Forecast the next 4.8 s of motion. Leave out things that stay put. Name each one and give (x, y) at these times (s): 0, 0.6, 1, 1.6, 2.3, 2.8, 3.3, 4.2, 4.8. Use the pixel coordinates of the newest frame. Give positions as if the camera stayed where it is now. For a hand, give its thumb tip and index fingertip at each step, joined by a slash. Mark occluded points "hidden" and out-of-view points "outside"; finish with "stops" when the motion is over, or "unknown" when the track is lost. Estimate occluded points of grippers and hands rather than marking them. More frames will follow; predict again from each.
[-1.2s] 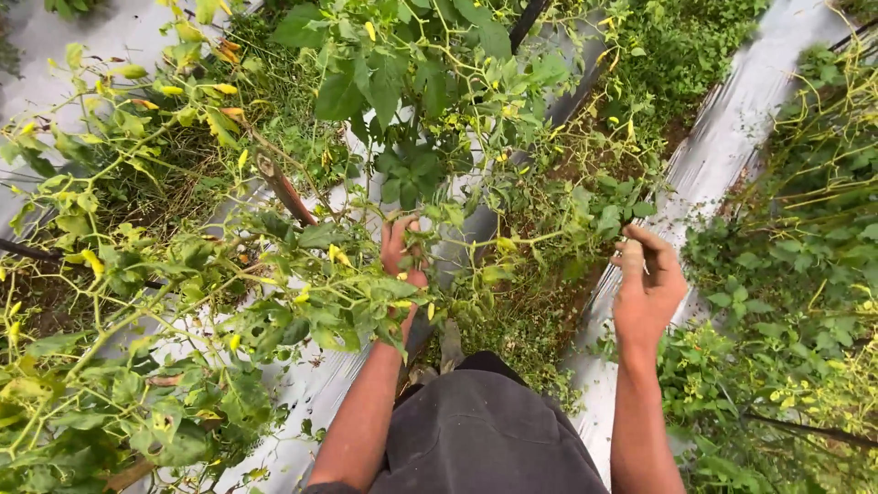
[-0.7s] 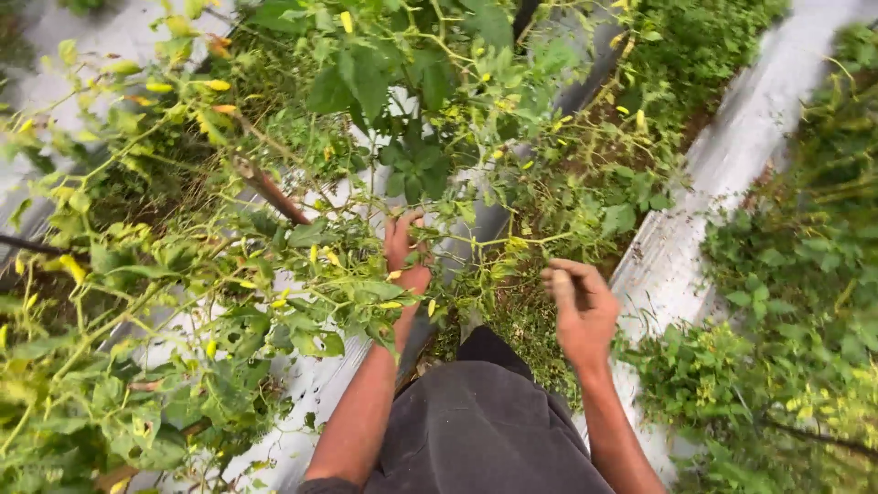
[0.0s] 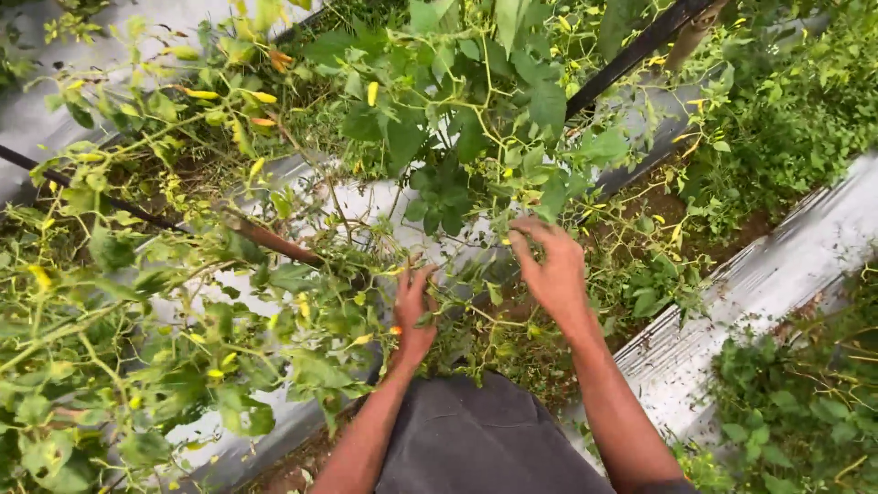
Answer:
forked green chili plant branch: (497, 141) (497, 141) (497, 141) (497, 141) (497, 141) (499, 142) (456, 155) (452, 169) (451, 180)
left hand: (430, 279)/(430, 265) (427, 273)/(431, 266) (425, 275)/(434, 263) (425, 273)/(431, 260) (425, 254)/(422, 269) (443, 255)/(438, 256) (435, 239)/(447, 248) (470, 228)/(474, 234) (474, 238)/(472, 255)
right hand: (516, 236)/(511, 224) (507, 248)/(516, 259) (503, 268)/(508, 268) (491, 257)/(485, 249) (529, 181)/(522, 172) (525, 201)/(528, 190) (488, 237)/(485, 222) (480, 251)/(479, 244) (485, 258)/(479, 254)

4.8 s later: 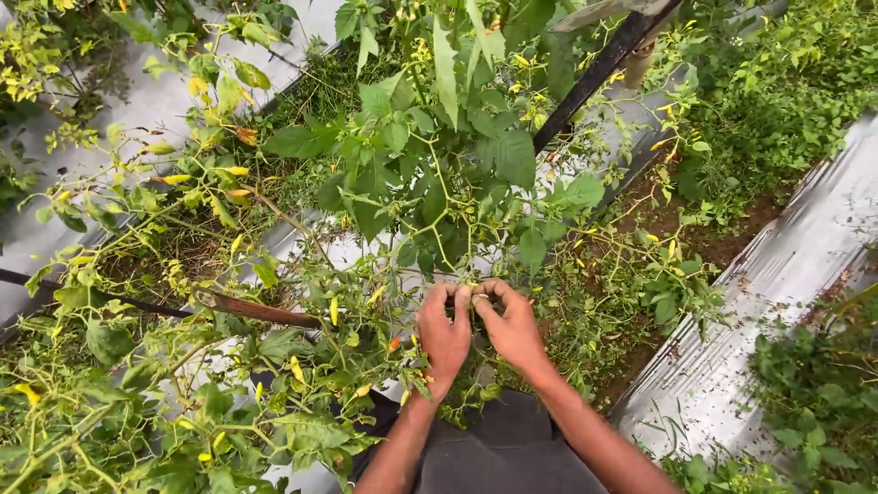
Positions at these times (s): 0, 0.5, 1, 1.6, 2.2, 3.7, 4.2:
forked green chili plant branch: (435, 226) (424, 224) (417, 200) (431, 210) (428, 219) (391, 187) (391, 187)
left hand: (463, 283)/(465, 301) (445, 287)/(455, 300) (421, 269)/(438, 283) (444, 273)/(456, 281) (452, 286)/(460, 289) (363, 407)/(397, 391) (368, 389)/(348, 348)
right hand: (478, 301)/(472, 298) (501, 298)/(499, 283) (520, 301)/(514, 292) (466, 316)/(474, 313) (476, 316)/(473, 306) (310, 275)/(307, 251) (247, 183)/(235, 176)

